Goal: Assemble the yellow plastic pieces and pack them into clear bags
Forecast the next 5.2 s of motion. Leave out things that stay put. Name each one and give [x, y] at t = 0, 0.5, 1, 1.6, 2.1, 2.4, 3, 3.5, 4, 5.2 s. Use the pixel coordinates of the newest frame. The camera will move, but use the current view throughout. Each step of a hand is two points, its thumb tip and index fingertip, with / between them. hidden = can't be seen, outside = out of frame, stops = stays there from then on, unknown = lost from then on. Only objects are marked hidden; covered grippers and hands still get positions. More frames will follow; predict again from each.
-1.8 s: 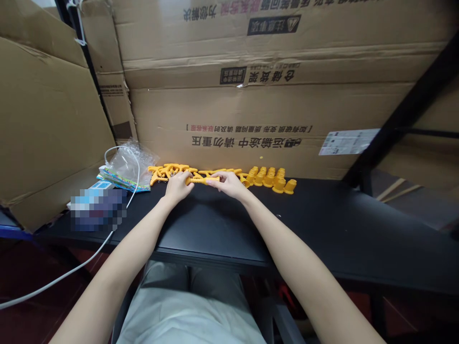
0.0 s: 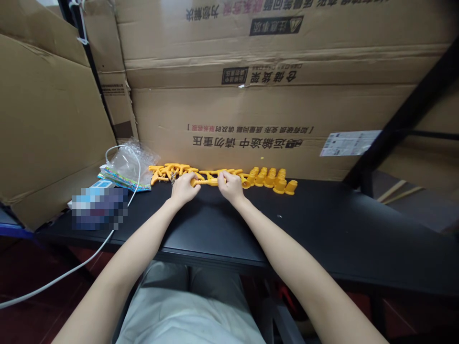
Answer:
yellow T-shaped corkscrew handle: [197, 182] [198, 179] [197, 181] [198, 181] [198, 182] [198, 182] [198, 181] [195, 179] [225, 161] [240, 170]
yellow plastic corkscrew sleeve: [214, 182] [215, 181] [215, 181] [215, 180] [215, 181] [216, 182] [215, 181] [212, 181] [238, 170] [243, 178]
right hand: [217, 174]/[221, 183] [218, 174]/[221, 183] [220, 173]/[223, 183] [222, 173]/[225, 182] [221, 174]/[226, 183] [222, 175]/[225, 183] [221, 174]/[225, 183] [213, 176]/[213, 178] [234, 171]/[237, 165] [239, 178]/[241, 170]

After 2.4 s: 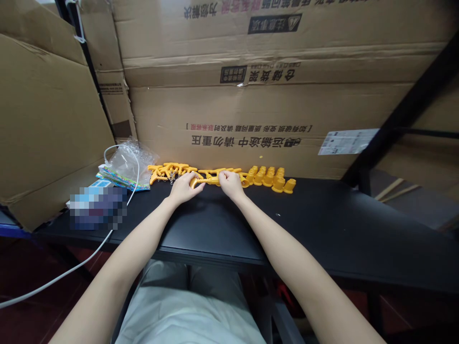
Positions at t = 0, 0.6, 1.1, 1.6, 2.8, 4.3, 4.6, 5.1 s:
yellow T-shaped corkscrew handle: [197, 181] [197, 180] [194, 178] [223, 160] [239, 169] stops
yellow plastic corkscrew sleeve: [214, 181] [214, 180] [211, 180] [237, 168] [242, 176] [244, 180] stops
yellow T-shaped corkscrew handle: hidden hidden hidden [195, 175] [195, 175] [193, 180] [194, 182] [196, 184]
yellow plastic corkscrew sleeve: [258, 179] [258, 179] [258, 179] [258, 179] [258, 179] hidden hidden [263, 167]
left hand: [203, 184]/[199, 180] [204, 184]/[199, 179] [199, 184]/[195, 176] [193, 190]/[192, 182] [193, 191]/[190, 185] [185, 184]/[186, 183] [184, 183]/[185, 185] [191, 187]/[187, 188]
right hand: [221, 174]/[224, 182] [220, 173]/[224, 182] [212, 175]/[212, 177] [232, 170]/[236, 164] [238, 177]/[240, 169] [257, 181]/[255, 173] [257, 179]/[256, 174] [258, 167]/[262, 162]

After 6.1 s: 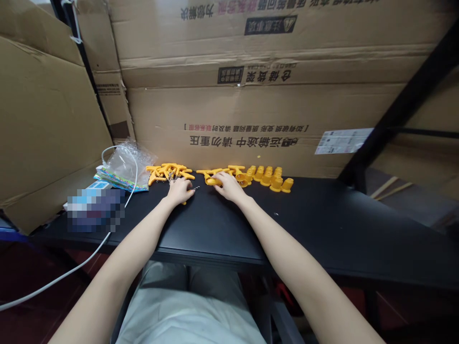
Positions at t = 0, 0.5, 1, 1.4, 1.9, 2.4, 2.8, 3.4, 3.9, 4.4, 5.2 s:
yellow T-shaped corkscrew handle: [184, 199] [179, 202] [187, 188] [190, 186] [193, 181] [191, 177] stops
left hand: [194, 191]/[192, 189] [183, 198]/[180, 195] [185, 188]/[187, 188] [188, 188]/[189, 188] [192, 184]/[195, 183] [194, 181]/[189, 173] [189, 183]/[189, 175] stops
right hand: [215, 185]/[211, 179] [216, 187]/[211, 181] [213, 183]/[209, 178] [214, 182]/[210, 176] [212, 182]/[207, 177] [212, 182]/[207, 176] [214, 181]/[206, 176] [208, 183]/[206, 176] [212, 176]/[217, 180] stops

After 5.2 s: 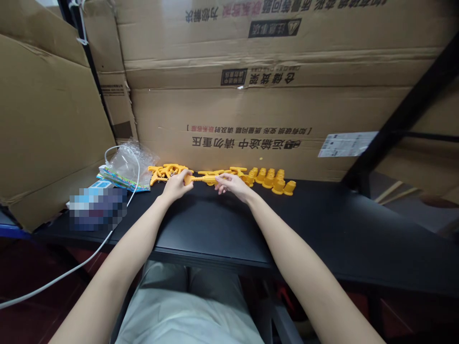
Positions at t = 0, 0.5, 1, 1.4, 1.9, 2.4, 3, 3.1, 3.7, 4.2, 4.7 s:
yellow T-shaped corkscrew handle: [191, 179] [191, 179] [190, 179] [191, 179] [194, 173] [225, 169] [235, 170] [237, 171] [237, 171] [237, 171] hidden
yellow plastic corkscrew sleeve: [209, 180] [209, 179] [208, 179] [209, 179] [215, 173] [234, 177] [237, 177] [243, 178] [243, 178] [243, 178] hidden
yellow T-shaped corkscrew handle: hidden hidden hidden hidden hidden [189, 178] [188, 183] [189, 187] [192, 190] [192, 183] [192, 182]
yellow plastic corkscrew sleeve: [253, 174] [253, 174] [253, 174] [253, 174] [253, 174] [253, 174] [253, 174] [254, 174] [255, 176] [254, 178] [245, 168]
left hand: [191, 183]/[192, 176] [193, 184]/[192, 176] [195, 183]/[191, 177] [194, 184]/[191, 177] [195, 183]/[191, 169] [192, 192]/[190, 187] [190, 186]/[192, 188] [186, 187]/[191, 185] [185, 189]/[189, 187] [190, 188]/[191, 183] [189, 186]/[191, 181]
right hand: [212, 177]/[216, 181] [214, 176]/[213, 176] [213, 178]/[212, 177] [213, 179]/[213, 177] [218, 174]/[220, 170] [233, 178]/[228, 170] [232, 177]/[231, 174] [244, 170]/[243, 167] [254, 180]/[255, 174] [250, 180]/[254, 178] [245, 173]/[243, 165]

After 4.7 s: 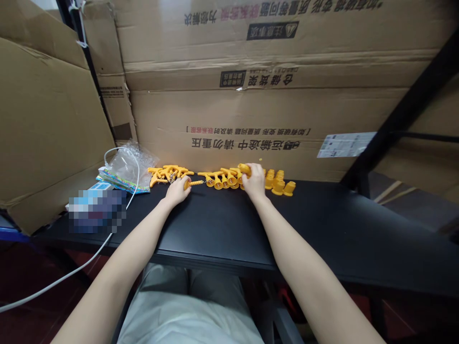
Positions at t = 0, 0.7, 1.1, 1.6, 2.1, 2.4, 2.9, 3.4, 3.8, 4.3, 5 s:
yellow plastic corkscrew sleeve: [245, 169] [219, 179] [212, 180] [211, 181] [209, 180] stops
right hand: [245, 174]/[243, 166] [224, 182]/[213, 174] [217, 184]/[206, 177] [215, 185]/[206, 178] [212, 185]/[214, 180] [215, 172]/[219, 185] [213, 185]/[215, 180] [214, 170]/[218, 186] [214, 174]/[211, 180] [211, 182]/[211, 176] [211, 181]/[211, 177]

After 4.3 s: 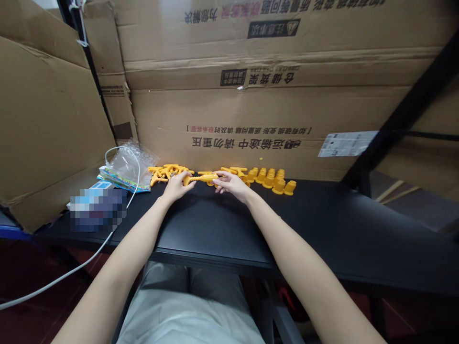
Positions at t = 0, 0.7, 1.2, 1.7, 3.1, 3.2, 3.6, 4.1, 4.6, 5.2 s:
yellow T-shaped corkscrew handle: [191, 179] [191, 179] [191, 179] [191, 179] [221, 153] [219, 159] [222, 169] [218, 170] stops
yellow plastic corkscrew sleeve: [209, 178] [208, 178] [209, 178] [209, 178] [235, 165] [230, 169] [226, 176] [224, 176] stops
left hand: [194, 183]/[192, 178] [194, 183]/[191, 179] [193, 183]/[191, 179] [194, 183]/[191, 179] [195, 184]/[194, 168] [195, 184]/[195, 170] [193, 185]/[196, 175] [194, 186]/[196, 179] [193, 186]/[195, 181] [174, 190]/[179, 176]
right hand: [212, 181]/[212, 175] [211, 180]/[211, 176] [211, 179]/[211, 178] [210, 178]/[211, 179] [230, 169]/[233, 161] [229, 173]/[228, 165] [227, 182]/[220, 172] [223, 178]/[221, 169] [271, 182]/[278, 173] [264, 179]/[272, 177]

